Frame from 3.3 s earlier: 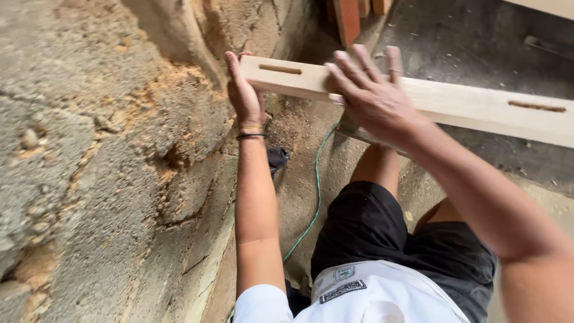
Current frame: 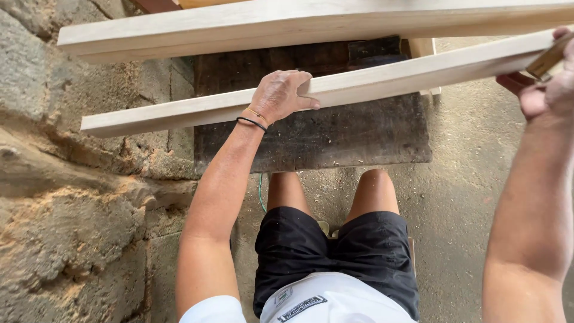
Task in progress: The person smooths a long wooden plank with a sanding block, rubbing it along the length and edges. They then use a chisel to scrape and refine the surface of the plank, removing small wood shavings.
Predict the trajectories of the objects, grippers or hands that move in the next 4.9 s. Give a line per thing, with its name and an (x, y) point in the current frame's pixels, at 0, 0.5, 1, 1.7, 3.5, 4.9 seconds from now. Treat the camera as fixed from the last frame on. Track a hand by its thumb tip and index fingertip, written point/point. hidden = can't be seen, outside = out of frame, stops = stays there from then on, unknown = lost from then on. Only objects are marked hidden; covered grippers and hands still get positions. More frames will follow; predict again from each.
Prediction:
long pale wooden plank: (332, 90) (329, 106) (368, 98) (433, 90) (313, 116) (302, 169)
folded red and tan sandpaper: (547, 57) hidden hidden (536, 167) (460, 98) (326, 78)
chisel with dark blue handle: (357, 63) (357, 63) (357, 63) (357, 63) (357, 63) (357, 76)
left hand: (319, 106)/(301, 91) (320, 125)/(313, 98) (376, 132)/(349, 117) outside (228, 146)/(240, 146) (302, 132)/(299, 120)

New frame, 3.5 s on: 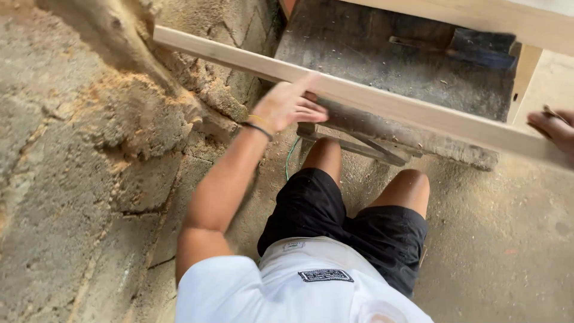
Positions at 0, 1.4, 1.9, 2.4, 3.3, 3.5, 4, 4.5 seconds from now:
long pale wooden plank: (372, 101) (343, 144) (330, 141) (343, 128) (335, 115) stops
folded red and tan sandpaper: (553, 118) (419, 53) stops
chisel with dark blue handle: (453, 52) (447, 49) (502, 88) outside outside outside outside outside
left hand: (315, 75)/(316, 87) (384, 90)/(386, 77) (388, 118)/(386, 93) (416, 117)/(410, 72) (410, 119)/(400, 79) (461, 140)/(453, 99) outside outside
right hand: (529, 115)/(539, 135) (456, 61)/(455, 39) unknown

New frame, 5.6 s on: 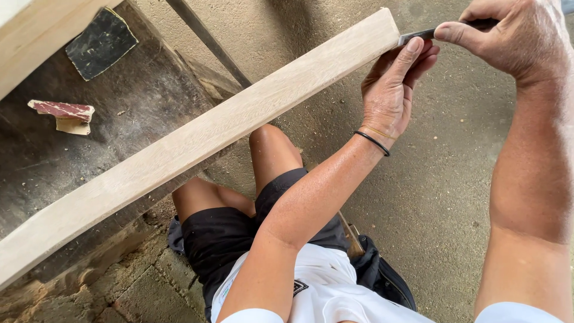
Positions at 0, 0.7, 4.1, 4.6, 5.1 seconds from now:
chisel with dark blue handle: (453, 31) (452, 26) hidden (408, 48) (446, 78)
left hand: (417, 43)/(418, 38) (414, 43)/(416, 36) (388, 57)/(392, 51) (371, 73)/(375, 62) (371, 51)/(380, 19)

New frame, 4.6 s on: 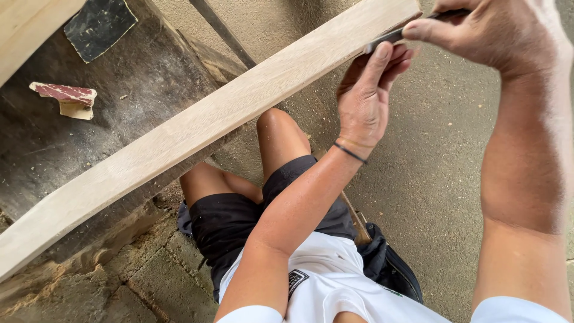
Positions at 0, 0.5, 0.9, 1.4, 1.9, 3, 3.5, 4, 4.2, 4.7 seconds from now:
chisel with dark blue handle: (427, 25) (468, 58) (397, 102) (359, 105) (352, 104) (354, 103) (424, 101) (382, 123) (376, 114) (433, 58)
left hand: (386, 54)/(390, 42) (387, 29)/outside outside/(406, 14) (390, 48)/outside (393, 45)/outside (408, 24)/(411, 2) (359, 60)/(359, 1) (349, 145)/(343, 124) (356, 111)/(363, 106) (371, 59)/(383, 56)
right hand: (411, 28)/(432, 22) (457, 56)/(460, 66) (399, 92)/(390, 92) (368, 88)/(354, 97) (363, 87)/(350, 95) (365, 85)/(351, 93) (432, 94)/(419, 95) (378, 124)/(370, 122) (372, 117)/(373, 117) (399, 56)/(419, 60)

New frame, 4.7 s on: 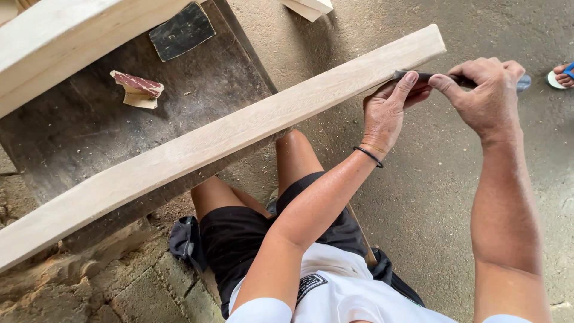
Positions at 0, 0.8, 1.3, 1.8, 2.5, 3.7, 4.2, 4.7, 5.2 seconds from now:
chisel with dark blue handle: (459, 81) (442, 76) (459, 72) (427, 80) (454, 70) (452, 72) (457, 70) (453, 71) (450, 72)
left hand: (413, 77)/(421, 76) (393, 85)/(400, 80) (401, 79)/(409, 75) (375, 93)/(384, 89) (397, 80)/(406, 76) (401, 83)/(407, 76) (405, 79)/(412, 73) (398, 81)/(405, 77) (393, 84)/(400, 79)
right hand: (432, 78)/(447, 83) (411, 80)/(430, 80) (421, 75)/(440, 77) (394, 87)/(413, 85) (417, 75)/(435, 78) (417, 77)/(437, 74) (422, 73)/(443, 72) (416, 75)/(437, 75) (413, 77)/(433, 76)

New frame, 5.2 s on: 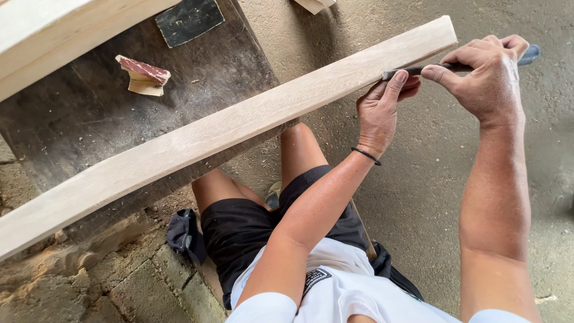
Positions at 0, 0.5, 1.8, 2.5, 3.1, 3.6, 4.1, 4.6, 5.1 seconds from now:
chisel with dark blue handle: (459, 66) (444, 69) (466, 100) (478, 67) (466, 67) (465, 67) (433, 75) (365, 125) (393, 107)
left hand: (403, 77)/(409, 72) (385, 83)/(394, 79) (369, 114)/(359, 83) (416, 72)/(420, 70) (406, 76)/(408, 72) (402, 78)/(407, 77) (370, 90)/(374, 87) (314, 142)/(315, 135) (346, 111)/(347, 105)
right hand: (422, 71)/(442, 70) (403, 75)/(424, 74) (454, 97)/(458, 103) (444, 68)/(459, 69) (432, 69)/(450, 67) (431, 70)/(449, 71) (400, 81)/(419, 80) (346, 136)/(354, 124) (390, 120)/(397, 101)

